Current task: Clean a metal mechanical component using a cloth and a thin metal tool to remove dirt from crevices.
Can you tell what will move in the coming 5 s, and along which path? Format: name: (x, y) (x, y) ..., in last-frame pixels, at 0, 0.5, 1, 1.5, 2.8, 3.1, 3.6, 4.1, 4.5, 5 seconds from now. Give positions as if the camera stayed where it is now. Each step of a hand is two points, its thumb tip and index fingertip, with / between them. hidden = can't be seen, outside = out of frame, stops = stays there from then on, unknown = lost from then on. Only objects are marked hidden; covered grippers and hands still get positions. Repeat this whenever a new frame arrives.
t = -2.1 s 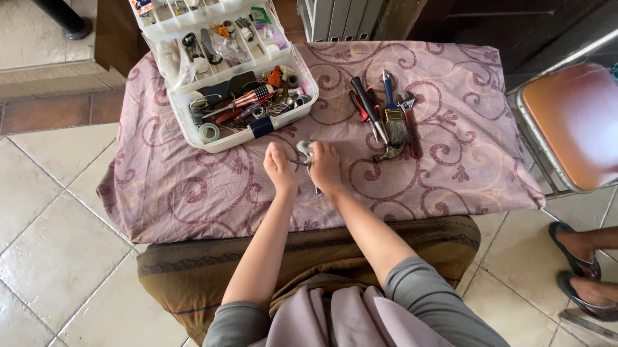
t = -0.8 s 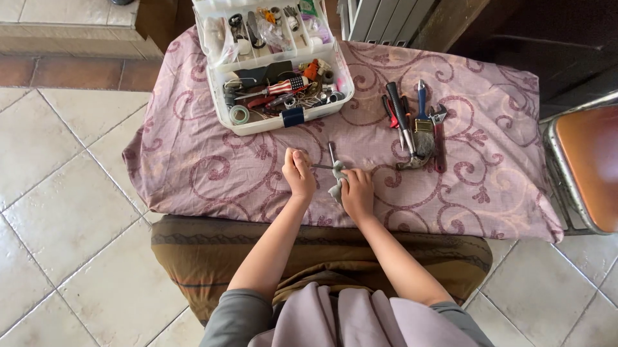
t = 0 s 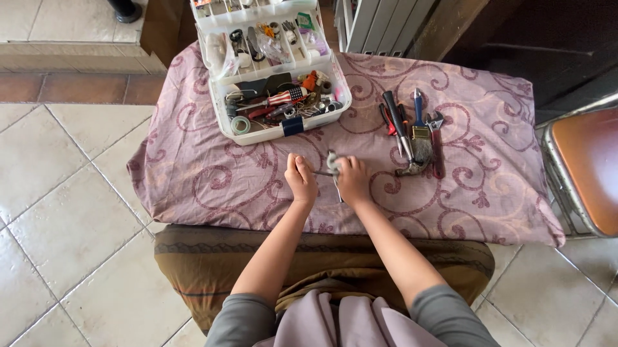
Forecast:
metal T-handle socket wrench: (325, 173) (326, 174) (324, 173) (327, 174) (328, 174) (327, 176) (315, 176) (323, 162) (345, 170) (340, 174)
small grey-green cloth: (333, 165) (334, 166) (329, 161) (335, 174) (332, 154) (334, 183) (324, 186) (327, 176) (347, 177) (345, 177)
left hand: (299, 155)/(305, 165) (298, 157)/(305, 166) (299, 155)/(305, 164) (298, 156)/(305, 165) (302, 156)/(307, 165) (303, 156)/(309, 165) (283, 162)/(289, 169) (305, 128)/(306, 148) (347, 142)/(340, 162) (327, 138)/(324, 156)
right hand: (340, 169)/(337, 164) (339, 163)/(336, 161) (333, 162)/(330, 158) (340, 169)/(337, 161) (336, 158)/(330, 148) (337, 178)/(335, 169) (329, 172)/(331, 171) (335, 165)/(335, 160) (355, 166)/(357, 162) (349, 167)/(351, 165)

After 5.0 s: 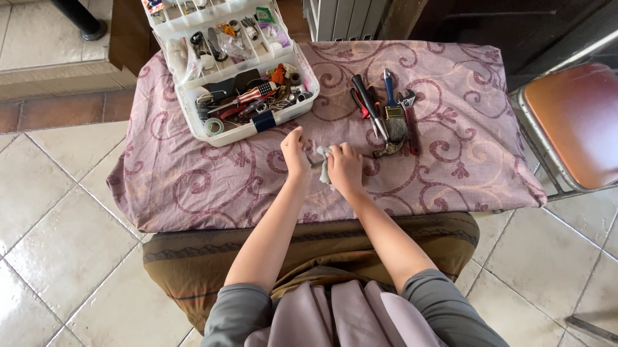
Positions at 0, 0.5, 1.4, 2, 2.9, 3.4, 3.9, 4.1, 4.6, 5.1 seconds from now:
metal T-handle socket wrench: (317, 162) (306, 156) (297, 162) (301, 166) (294, 160) (303, 149) (307, 154) (301, 156) (301, 158) (301, 161)
small grey-green cloth: (324, 165) (323, 169) (316, 166) (311, 149) (297, 160) (303, 165) (311, 169) (310, 170) (315, 150) (321, 169)
left hand: (298, 128)/(298, 146) (278, 146)/(281, 165) (254, 155)/(265, 170) (266, 155)/(273, 169) (277, 140)/(289, 131) (296, 133)/(303, 125) (287, 131)/(293, 135) (267, 132)/(277, 149) (266, 129)/(273, 147) (262, 136)/(273, 152)
right hand: (327, 154)/(329, 152) (323, 160)/(326, 156) (318, 166)/(317, 153) (312, 153)/(309, 143) (300, 159)/(296, 154) (308, 152)/(304, 147) (317, 162)/(315, 154) (315, 162)/(312, 153) (320, 138)/(318, 133) (329, 170)/(328, 161)

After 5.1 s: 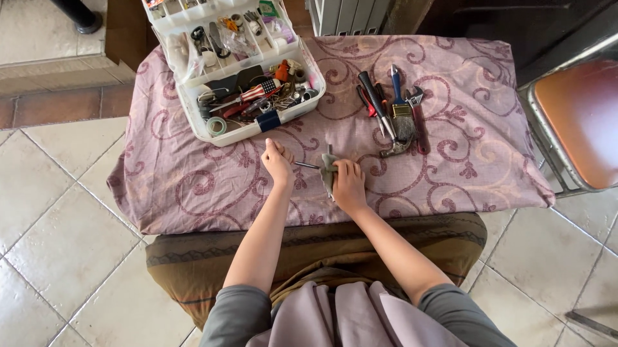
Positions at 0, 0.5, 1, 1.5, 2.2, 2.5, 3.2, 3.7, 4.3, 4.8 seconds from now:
metal T-handle socket wrench: (307, 165) (312, 169) (309, 167) (312, 144) (316, 148) (316, 166) (304, 165) stops
small grey-green cloth: (327, 173) (324, 152) (328, 183) (319, 159) (330, 160) (350, 155) (313, 156) (322, 172) (311, 149) (321, 173)
left hand: (267, 138)/(278, 155) (273, 138)/(284, 155) (267, 143)/(276, 158) (284, 117)/(288, 140) (294, 123)/(297, 146) (292, 147)/(293, 168) (270, 148)/(278, 166) (265, 152)/(274, 169) (270, 154)/(279, 170) (271, 150)/(283, 153)
right hand: (336, 174)/(335, 165) (329, 147)/(329, 141) (335, 180)/(331, 174) (325, 150)/(322, 142) (340, 157)/(337, 146) (358, 147)/(357, 140) (317, 148)/(317, 141) (332, 167)/(324, 159) (317, 139)/(310, 135) (325, 164)/(322, 155)

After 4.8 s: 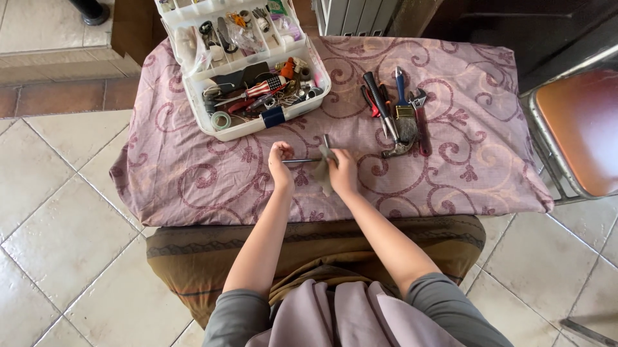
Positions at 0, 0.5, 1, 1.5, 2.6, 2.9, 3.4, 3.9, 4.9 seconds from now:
metal T-handle socket wrench: (304, 160) (311, 157) (309, 159) (311, 160) (321, 150) (321, 146) (316, 162) (314, 162) (312, 165)
small grey-green cloth: (323, 169) (325, 176) (318, 177) (316, 178) (345, 133) (347, 144) (338, 164) (323, 141) (319, 146)
left hand: (275, 145)/(287, 147) (291, 143)/(300, 137) (291, 145)/(300, 146) (279, 135)/(289, 152) (290, 127)/(286, 146) (294, 129)/(289, 147) (279, 136)/(279, 158) (282, 138)/(284, 159) (283, 139)/(287, 159)
right hand: (328, 160)/(325, 152) (329, 160)/(328, 156) (317, 164)/(315, 153) (314, 164)/(314, 158) (350, 123)/(355, 116) (350, 136)/(353, 129) (341, 153)/(343, 149) (326, 137)/(328, 128) (323, 142)/(326, 135)

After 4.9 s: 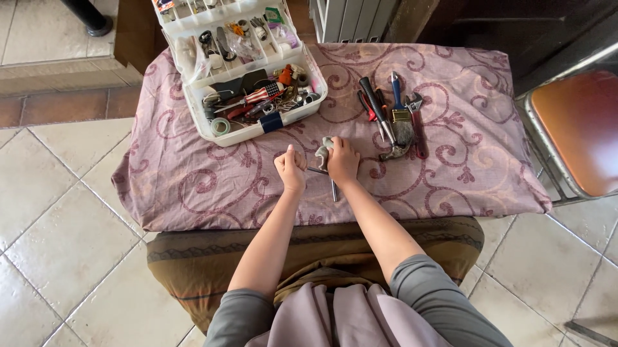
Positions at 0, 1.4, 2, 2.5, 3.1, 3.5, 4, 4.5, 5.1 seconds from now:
small grey-green cloth: (324, 152) (323, 148) (331, 168) (326, 161) (327, 171) (317, 172) (325, 174) (318, 174) (332, 163)
right hand: (329, 148)/(332, 141) (327, 148)/(326, 135) (338, 162)/(336, 155) (331, 156)/(329, 146) (331, 161)/(327, 153) (322, 162)/(319, 159) (334, 166)/(333, 158) (324, 169)/(321, 158) (339, 157)/(341, 149)

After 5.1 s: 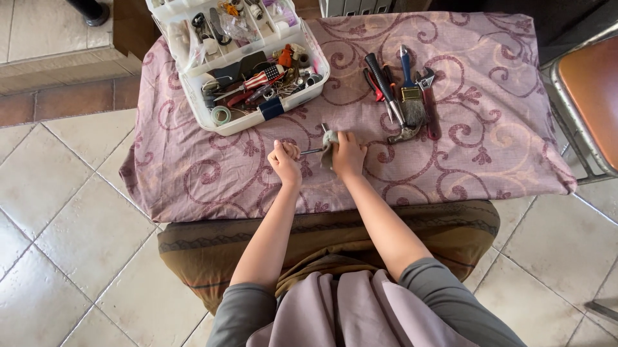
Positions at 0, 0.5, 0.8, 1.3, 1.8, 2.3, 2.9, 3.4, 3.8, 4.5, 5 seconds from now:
metal T-handle socket wrench: (312, 151) (312, 151) (316, 152) (314, 153) (318, 153) (313, 154) (315, 151) (307, 147) (311, 148) (315, 140) (320, 139)
small grey-green cloth: (328, 148) (322, 142) (333, 161) (317, 134) (333, 171) (317, 131) (305, 149) (314, 152) (322, 145) (334, 132) (353, 163)
left hand: (275, 140)/(286, 158) (280, 138)/(292, 157) (281, 139)/(290, 158) (283, 139)/(292, 158) (283, 140)/(293, 159) (282, 140)/(294, 159) (286, 140)/(293, 145) (270, 124)/(286, 143) (282, 122)/(281, 144) (292, 116)/(285, 137) (284, 122)/(288, 143)
right hand: (335, 142)/(337, 134) (329, 133)/(325, 128) (342, 157)/(340, 149) (316, 125)/(324, 119) (339, 162)/(341, 158) (320, 125)/(321, 118) (310, 151)/(310, 143) (318, 145)/(316, 139) (329, 141)/(323, 131) (335, 119)/(338, 113) (359, 156)/(355, 151)

